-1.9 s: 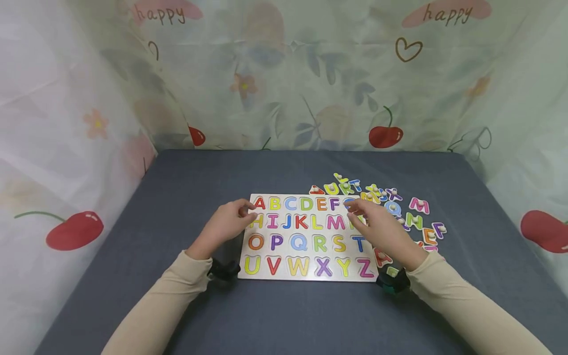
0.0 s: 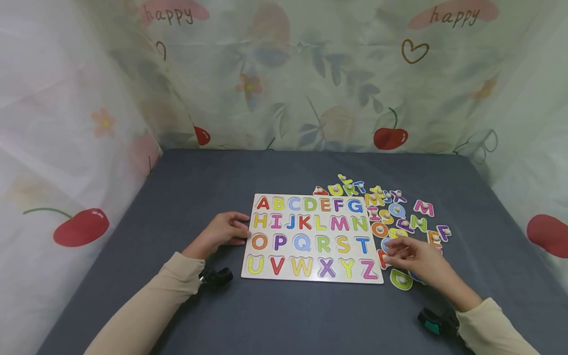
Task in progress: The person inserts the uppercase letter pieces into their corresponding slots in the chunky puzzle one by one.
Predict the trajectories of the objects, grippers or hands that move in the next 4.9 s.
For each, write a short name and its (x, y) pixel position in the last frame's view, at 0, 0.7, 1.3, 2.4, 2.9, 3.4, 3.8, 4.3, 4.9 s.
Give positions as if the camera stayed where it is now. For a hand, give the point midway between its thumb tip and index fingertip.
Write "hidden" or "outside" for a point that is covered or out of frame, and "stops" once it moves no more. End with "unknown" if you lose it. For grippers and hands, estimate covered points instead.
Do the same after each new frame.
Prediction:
red letter A piece: (384, 259) (385, 259) (384, 257) (384, 260) (385, 245) (334, 182) (276, 180) (262, 201) (261, 202)
right hand: (380, 250) (378, 256) (379, 256) (379, 257) (381, 242) (335, 186) (278, 182) (264, 197) (262, 202)

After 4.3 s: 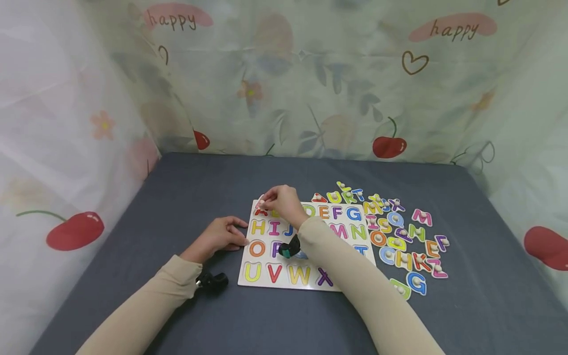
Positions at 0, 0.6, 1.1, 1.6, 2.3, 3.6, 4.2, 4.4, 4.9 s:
right hand: (263, 203) (260, 207) (261, 208) (262, 209) (279, 197) (397, 229) (393, 236) stops

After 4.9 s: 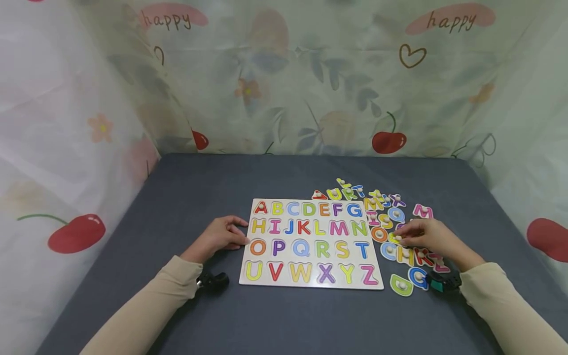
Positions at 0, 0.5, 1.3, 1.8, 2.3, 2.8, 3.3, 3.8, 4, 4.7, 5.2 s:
yellow letter B piece: (396, 239) (396, 229) (322, 196) (283, 199) (277, 205) stops
right hand: (392, 236) (393, 227) (324, 198) (285, 200) (278, 204) (276, 207) (277, 208) (276, 206) (277, 204) (339, 189) (381, 218)

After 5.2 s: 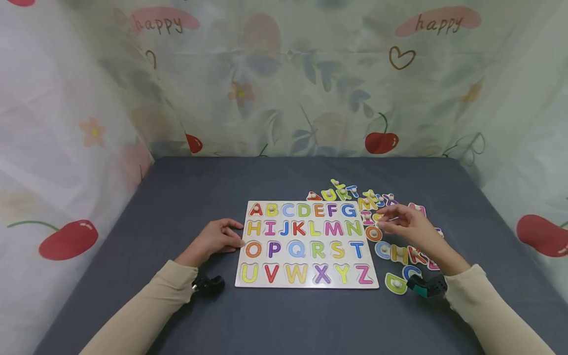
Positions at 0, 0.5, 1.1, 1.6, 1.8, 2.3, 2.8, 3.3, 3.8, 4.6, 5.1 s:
light blue letter C piece: (383, 250) (383, 250) (383, 251) (383, 250) (382, 250) (379, 243) (355, 221) (304, 196) (287, 201) (288, 209) (288, 209)
right hand: (375, 217) (378, 238) (377, 245) (377, 248) (377, 247) (374, 240) (352, 221) (305, 197) (286, 200) (286, 208) (286, 208)

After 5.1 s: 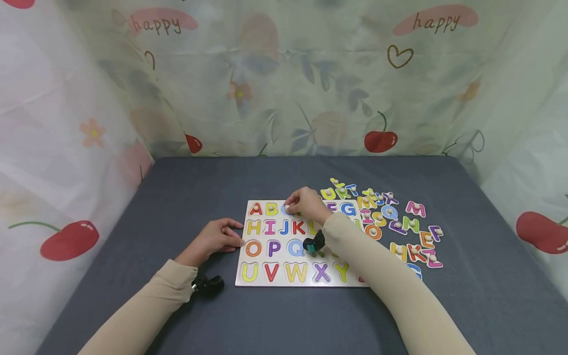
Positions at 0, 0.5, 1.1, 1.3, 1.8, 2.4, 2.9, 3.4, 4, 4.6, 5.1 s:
green letter D piece: (394, 282) (394, 282) (394, 282) (394, 282) (394, 282) (394, 282) (394, 282) (394, 282) (394, 282) (393, 282) (390, 258)
right hand: (286, 207) (286, 208) (286, 208) (286, 208) (299, 201) (354, 199) (381, 230) (387, 262) (387, 276) (387, 279) (383, 256)

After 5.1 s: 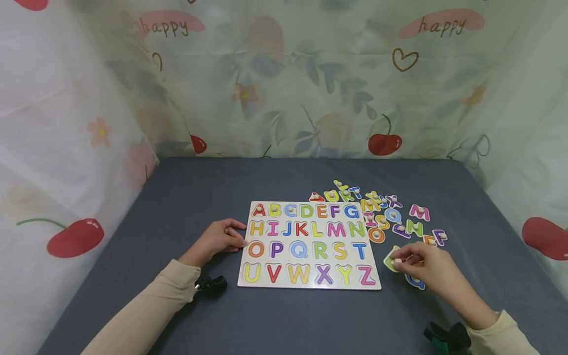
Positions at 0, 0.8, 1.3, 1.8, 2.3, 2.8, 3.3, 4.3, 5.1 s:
green letter D piece: (394, 260) (320, 204) (306, 208) stops
right hand: (387, 259) (320, 204) (304, 206) (304, 209) (303, 210) (304, 208) (323, 195) (401, 214) (425, 238)

